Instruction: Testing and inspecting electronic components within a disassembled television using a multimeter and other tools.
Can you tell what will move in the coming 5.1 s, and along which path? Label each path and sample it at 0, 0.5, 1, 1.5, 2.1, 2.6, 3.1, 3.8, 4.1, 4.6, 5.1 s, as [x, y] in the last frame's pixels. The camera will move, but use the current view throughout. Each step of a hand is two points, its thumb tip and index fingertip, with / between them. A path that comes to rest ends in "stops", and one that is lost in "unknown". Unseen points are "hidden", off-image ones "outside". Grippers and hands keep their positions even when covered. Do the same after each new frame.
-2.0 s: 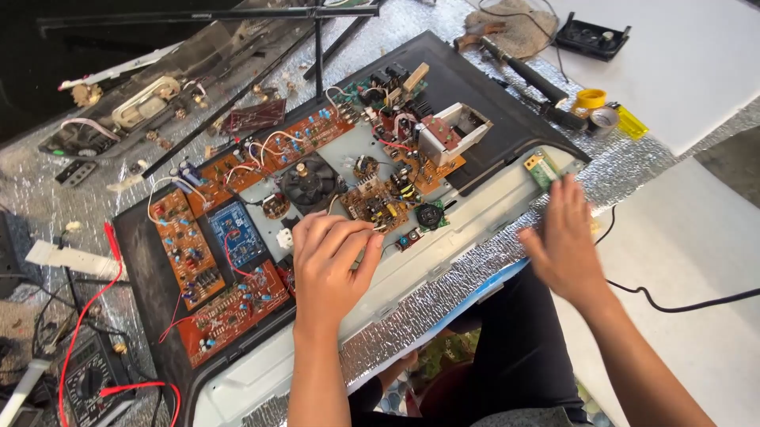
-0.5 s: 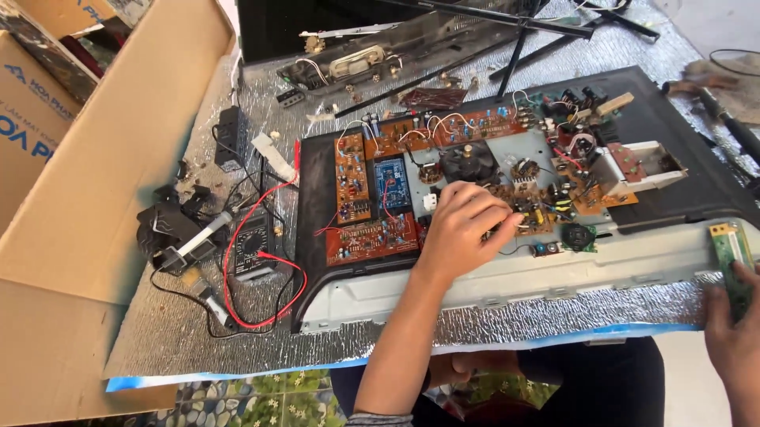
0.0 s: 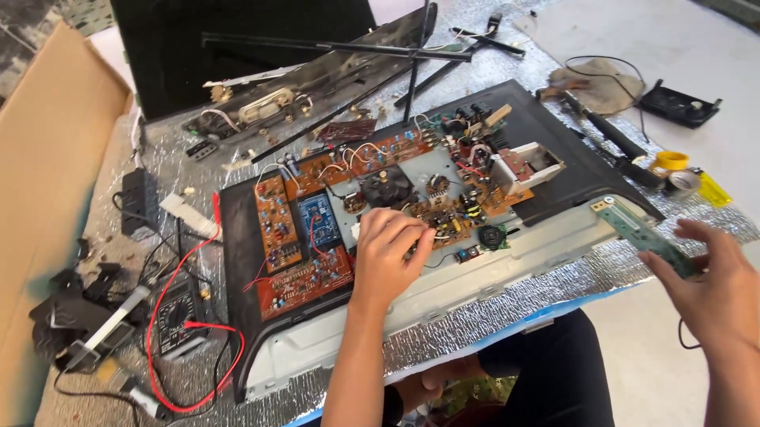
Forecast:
long green circuit board: [646, 238] [637, 240] [618, 250] [628, 243] [650, 243] [655, 234] [653, 241] [623, 231] stops
left hand: [433, 231]/[429, 236] [435, 231]/[432, 240] [438, 232]/[434, 243] [439, 232]/[434, 245] [435, 227]/[432, 241] [432, 224]/[429, 238] [415, 213]/[415, 226] [335, 203]/[334, 184] [353, 208]/[347, 179] [408, 214]/[361, 174] [404, 215]/[354, 173]
right hand: [643, 260]/[680, 226] [692, 267]/[698, 253] [672, 280]/[660, 270] [665, 286]/[665, 277] [691, 279]/[708, 271] [682, 263]/[704, 244] [680, 281]/[699, 265] [473, 205]/[475, 192] [382, 166]/[377, 158] [373, 166]/[378, 168] [394, 165]/[396, 166]

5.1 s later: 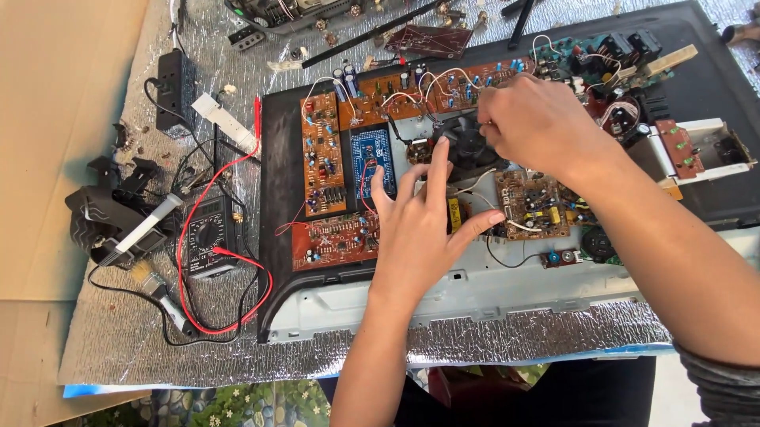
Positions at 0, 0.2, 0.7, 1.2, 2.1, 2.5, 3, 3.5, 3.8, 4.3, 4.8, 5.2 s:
left hand: [501, 218]/[443, 141] [499, 217]/[441, 140] [467, 200]/[392, 137] [356, 182]/[335, 140] [358, 193]/[341, 144] [379, 192]/[365, 151] [379, 188]/[365, 152] [384, 185]/[369, 154] [377, 185]/[367, 153] stops
right hand: [494, 125]/[495, 126] [486, 122]/[488, 123] [476, 136]/[478, 115] [407, 133]/[387, 121] [503, 110]/[498, 76] outside outside outside outside outside outside outside

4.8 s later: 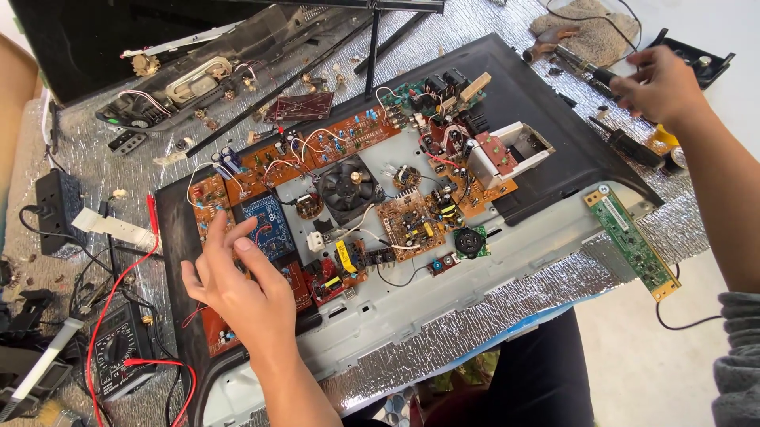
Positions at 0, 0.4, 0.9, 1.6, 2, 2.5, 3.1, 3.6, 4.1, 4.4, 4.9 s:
small thin metal piece: hidden hidden [608, 110] [542, 130] [470, 152] [414, 268] [415, 272] [405, 278] [422, 287] [425, 278] [427, 282]
left hand: [239, 244]/[228, 217] [240, 246]/[228, 219] [245, 244]/[235, 217] [250, 239]/[240, 214] [303, 234]/[294, 211] [409, 277]/[403, 251] [401, 276]/[404, 269] [385, 271]/[383, 275] [366, 273]/[367, 273] [409, 288]/[407, 274] [408, 297]/[401, 292]
right hand: [615, 88]/[629, 69] [606, 115]/[613, 113] [598, 117]/[588, 117] [611, 92]/[620, 99] [479, 194]/[484, 170] [423, 270]/[438, 259] [424, 279]/[427, 271] [418, 283]/[421, 274] [427, 291]/[434, 288] [437, 276]/[444, 271] [438, 276]/[446, 269]

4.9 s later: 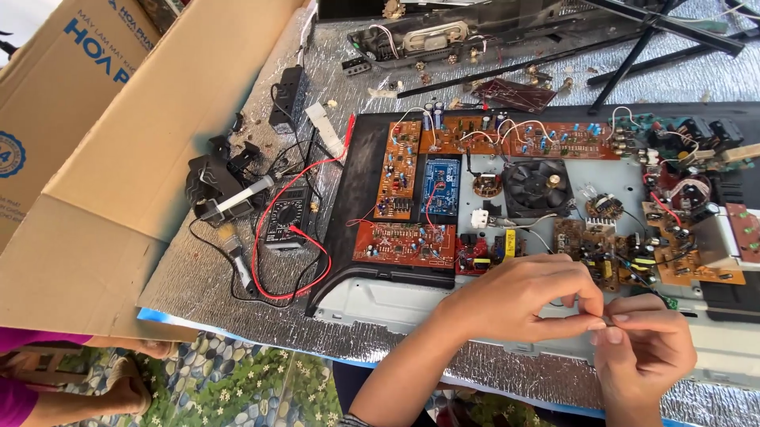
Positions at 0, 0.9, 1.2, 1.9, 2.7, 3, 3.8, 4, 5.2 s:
white flat ribbon cable: [325, 130] [325, 130] [325, 130] [325, 130] [325, 130] [328, 133] [667, 150] [664, 149] [656, 146]
small thin metal piece: [607, 321] [615, 310] [616, 311] [600, 312] [584, 313] [591, 312] hidden hidden hidden
left hand: [598, 322]/[590, 314] [598, 309]/[601, 296] [596, 313]/[613, 289] [606, 309]/[617, 297] [311, 115]/[304, 82] [323, 121]/[306, 114] [675, 154]/[663, 134] [663, 160]/[651, 156] [653, 153]/[646, 141]
right hand: [611, 323]/[621, 322] [625, 316]/[633, 314] [622, 315]/[634, 316] [618, 313]/[635, 317] [591, 315]/[600, 319] [597, 313]/[603, 316] [590, 330]/[587, 332] [594, 333]/[587, 336] [604, 338]/[589, 337]

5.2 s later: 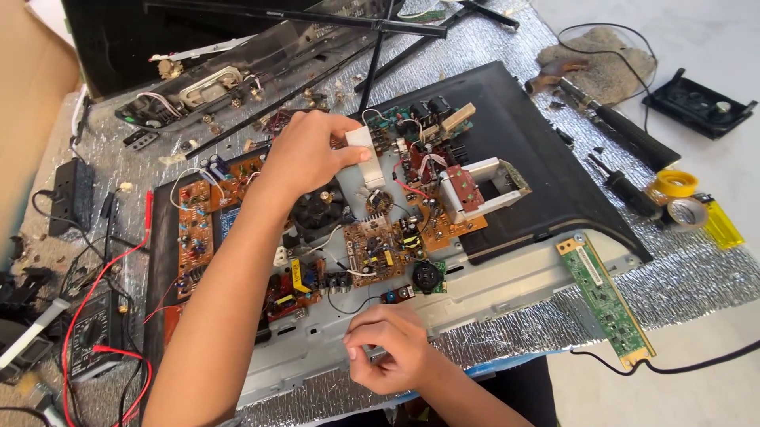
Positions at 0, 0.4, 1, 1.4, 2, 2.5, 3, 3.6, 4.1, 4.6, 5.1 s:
white flat ribbon cable: [362, 147] [366, 145] [371, 155] [368, 158] [341, 346] [380, 422] [412, 368] [401, 334] stops
left hand: [367, 153]/[365, 142] [371, 150]/[365, 140] [373, 156]/[357, 136] [376, 156]/[357, 133] [316, 362]/[294, 357] outside [390, 388]/[393, 393] [398, 369]/[395, 363] outside outside outside
right hand: [350, 343]/[347, 345] [351, 338]/[351, 341] [375, 371]/[365, 364] [429, 363]/[426, 366] [443, 389]/[449, 352] outside [478, 425]/[472, 391] [484, 418]/[483, 415] outside outside [745, 203]/[737, 196]

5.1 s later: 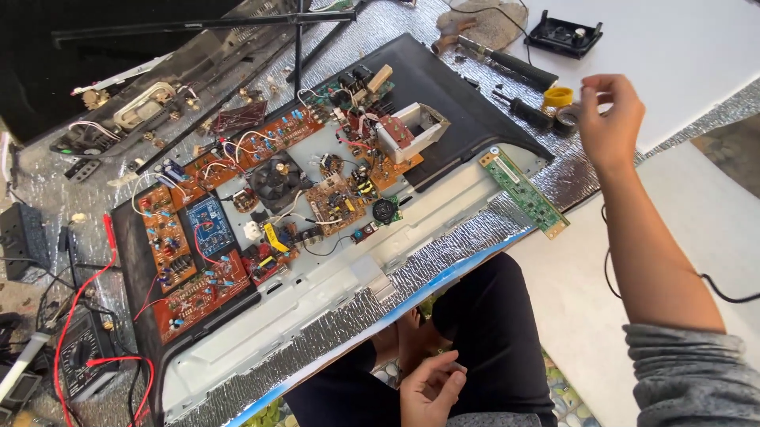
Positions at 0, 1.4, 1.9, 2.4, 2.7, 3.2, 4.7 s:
yellow lighter: hidden [491, 257] [448, 258] [439, 261] [439, 258] [443, 257] [448, 259]
small thin metal piece: hidden [440, 255] [419, 245] [413, 240] [413, 240] [411, 242] hidden
left hand: [461, 370]/[458, 352] [426, 252]/[441, 244] [409, 238]/[420, 235] [401, 237]/[411, 233] [404, 238]/[409, 235] [400, 240]/[408, 237] [397, 265]/[401, 262]
right hand: [590, 91]/[585, 87] [490, 249]/[469, 255] [450, 225]/[443, 268] [438, 230]/[436, 272] [438, 233]/[436, 269] [442, 232]/[439, 268] [445, 235]/[443, 271]

